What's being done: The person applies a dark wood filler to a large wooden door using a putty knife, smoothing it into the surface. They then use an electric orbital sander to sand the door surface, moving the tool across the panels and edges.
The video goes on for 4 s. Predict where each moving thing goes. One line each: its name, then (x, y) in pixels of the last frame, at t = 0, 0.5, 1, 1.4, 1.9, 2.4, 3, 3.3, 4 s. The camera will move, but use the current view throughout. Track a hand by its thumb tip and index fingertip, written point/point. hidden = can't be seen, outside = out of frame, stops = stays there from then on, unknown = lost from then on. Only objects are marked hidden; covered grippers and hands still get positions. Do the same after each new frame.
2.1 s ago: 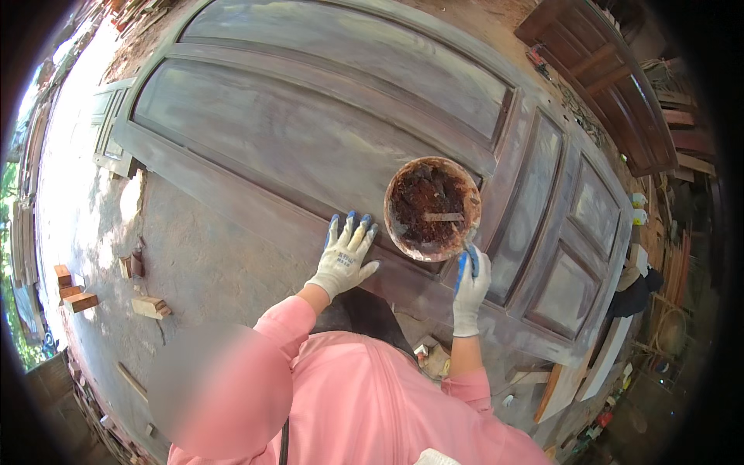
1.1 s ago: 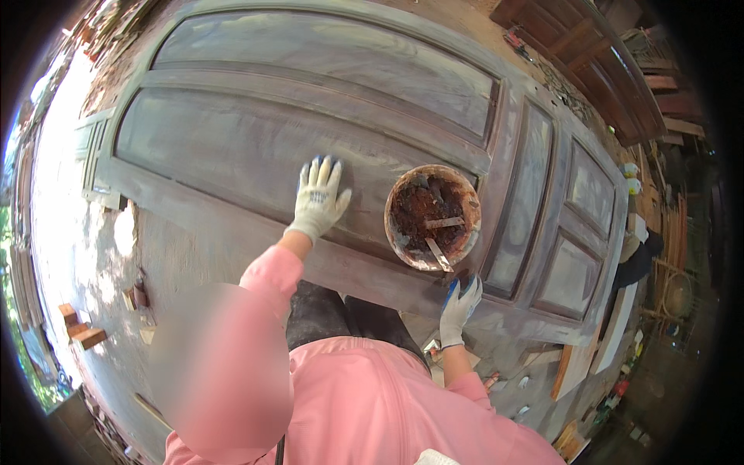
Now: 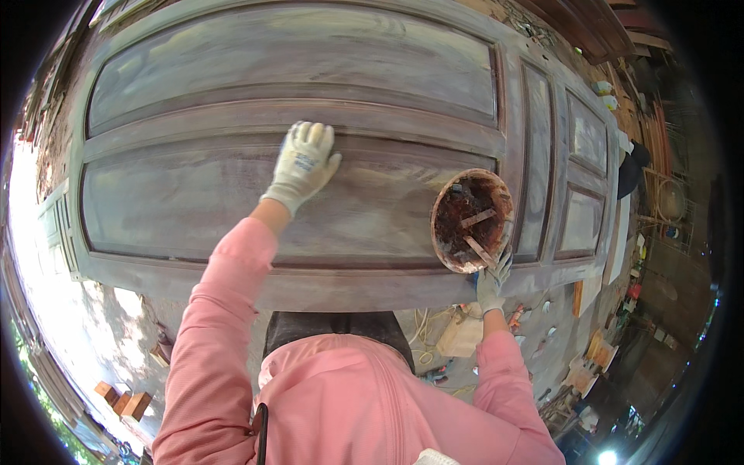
left hand: (335, 155)/(328, 127) (430, 179)/(439, 151) (419, 176)/(432, 146) (319, 166)/(330, 130) (183, 155)/(172, 134) (250, 120)/(237, 102) (393, 152)/(397, 124) (386, 215)/(394, 185) (382, 215)/(385, 182)

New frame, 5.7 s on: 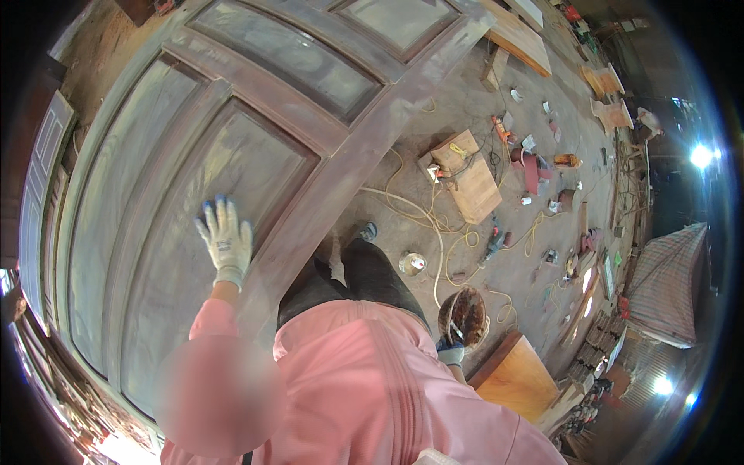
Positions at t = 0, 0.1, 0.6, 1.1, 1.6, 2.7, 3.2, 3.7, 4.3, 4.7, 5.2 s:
round tub of dark wood filler: (463, 321) (462, 322) (486, 277) (515, 221) (471, 214) (486, 171) stops
narrow metal putty knife: (457, 334) (455, 336) (478, 293) (508, 238) (459, 233) (465, 186) hidden hidden hidden hidden hidden
left hand: (246, 224)/(232, 200) (281, 224)/(270, 196) (388, 142)/(373, 110) (436, 80)/(431, 55) (419, 79)/(423, 58) (401, 65)/(412, 39) (412, 86)/(407, 56) (474, 31)/(458, 16) (475, 31)/(454, 22) (442, 11)/(431, 10) outside
right hand: (444, 338)/(443, 332) (442, 340)/(442, 334) (467, 301)/(465, 299) (503, 251)/(500, 249) (451, 246)/(448, 241) (443, 195)/(438, 194) (483, 202)/(475, 201) (536, 118)/(532, 122) (521, 26)/(522, 30) outside outside

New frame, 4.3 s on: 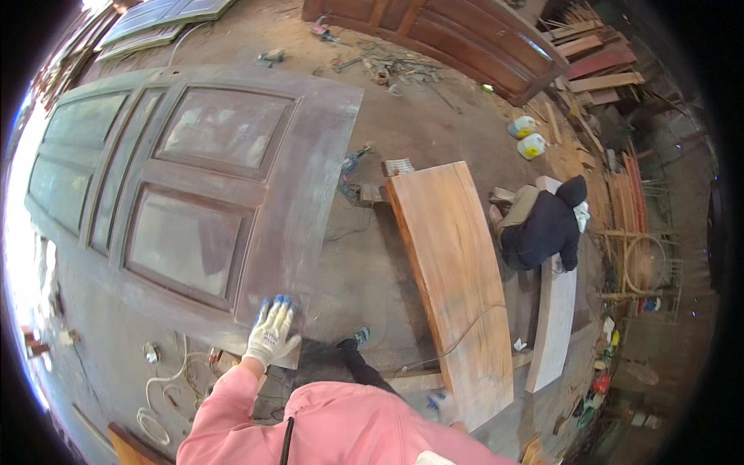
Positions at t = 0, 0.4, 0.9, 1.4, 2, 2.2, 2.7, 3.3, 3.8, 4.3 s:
left hand: (296, 342)/(291, 310) (296, 288)/(264, 273) (328, 129)/(304, 113) (298, 88)/(268, 92) (278, 94)/(260, 99) (276, 93)/(258, 100) (276, 91)/(261, 98) (281, 102)/(266, 116) stops
right hand: (427, 396)/(425, 399) (470, 304)/(467, 311) (483, 265)/(481, 268) (489, 149)/(487, 153) (411, 14)/(408, 18) (412, 32)/(410, 36) (319, 22)/(316, 24) (301, 78)/(279, 94) (242, 78)/(222, 87) (292, 75)/(275, 91)

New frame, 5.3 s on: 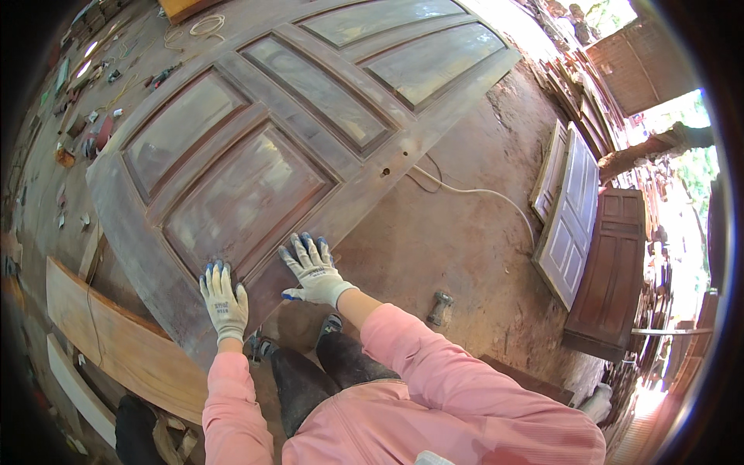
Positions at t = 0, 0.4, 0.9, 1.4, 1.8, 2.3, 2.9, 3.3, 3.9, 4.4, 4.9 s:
left hand: (239, 286)/(225, 265) (239, 285)/(225, 263) (249, 291)/(235, 268) (189, 413)/(180, 407) outside (177, 433)/(180, 432) (108, 347)/(112, 345) (82, 285)/(85, 278) (102, 203)/(104, 200) (109, 155)/(113, 153) (106, 168)/(110, 166)
right hand: (287, 295)/(283, 247) (286, 293)/(282, 247) (292, 282)/(290, 236) (205, 341)/(200, 305) (167, 303)/(169, 271) (121, 211)/(127, 184) (117, 178)/(122, 157) (146, 139)/(156, 126) (164, 116)/(168, 114) (178, 110)/(179, 110) (168, 116)/(171, 119)

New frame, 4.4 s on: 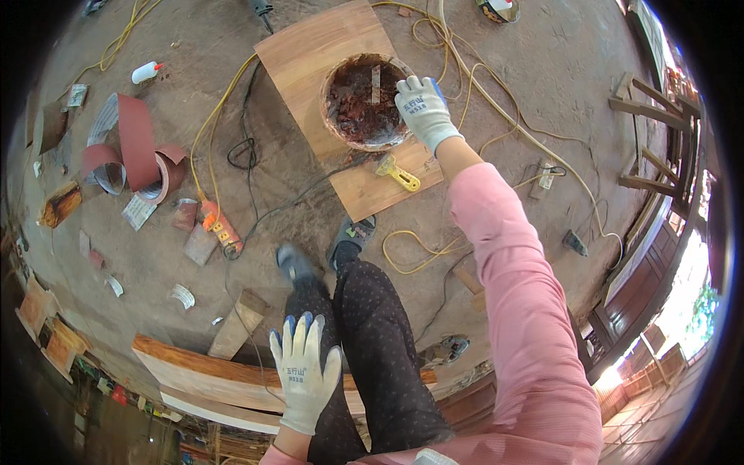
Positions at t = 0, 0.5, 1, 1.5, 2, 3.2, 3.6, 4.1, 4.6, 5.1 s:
narrow metal putty knife: (402, 84) (368, 113) (367, 113) (365, 113) (360, 111) (361, 121) (357, 123) (353, 118) (358, 118) (376, 109)
left hand: (337, 353)/(319, 324) (314, 351)/(306, 329) (317, 349)/(310, 328) (321, 347)/(314, 326) unknown
right hand: (407, 104)/(406, 103) (374, 113)/(378, 116) (367, 109)/(371, 111) (370, 109)/(370, 108) (373, 109)/(372, 107) (364, 115)/(362, 123) (362, 118)/(365, 123) (361, 119)/(359, 124) (373, 125)/(368, 124) (377, 112)/(377, 109)

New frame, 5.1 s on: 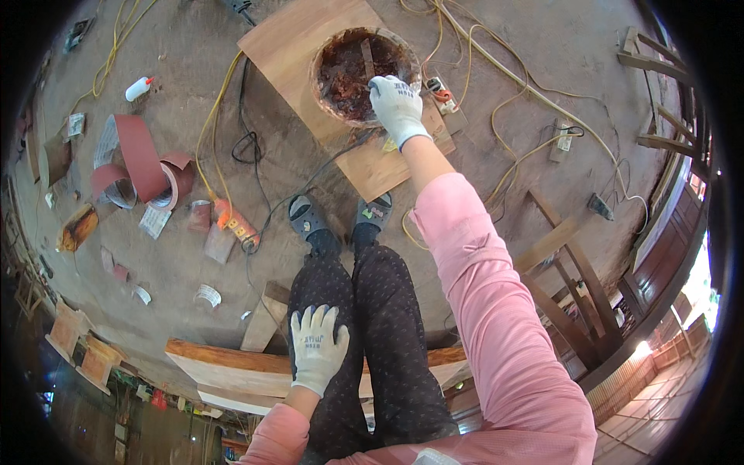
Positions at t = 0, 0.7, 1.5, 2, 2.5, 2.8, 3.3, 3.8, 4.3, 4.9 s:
narrow metal putty knife: (370, 85) (390, 103) (434, 145) (575, 455) outside (484, 456) (528, 420) (565, 391) (585, 370) (584, 368)
left hand: (342, 329)/(334, 309) (345, 329)/(335, 309) (331, 324)/(324, 306) (278, 301)/(284, 280) (513, 383)/(539, 373) (520, 384)/(545, 376) (513, 389)/(541, 379) (575, 369)/(591, 364) (592, 351)/(606, 343) unknown
right hand: (372, 88)/(372, 85) (367, 82)/(364, 80) (460, 157)/(446, 143) outside/(576, 447) outside/(469, 464) (479, 461)/(484, 455) (524, 425)/(526, 420) (562, 396)/(562, 390) (583, 373)/(585, 370) (580, 372)/(583, 369)

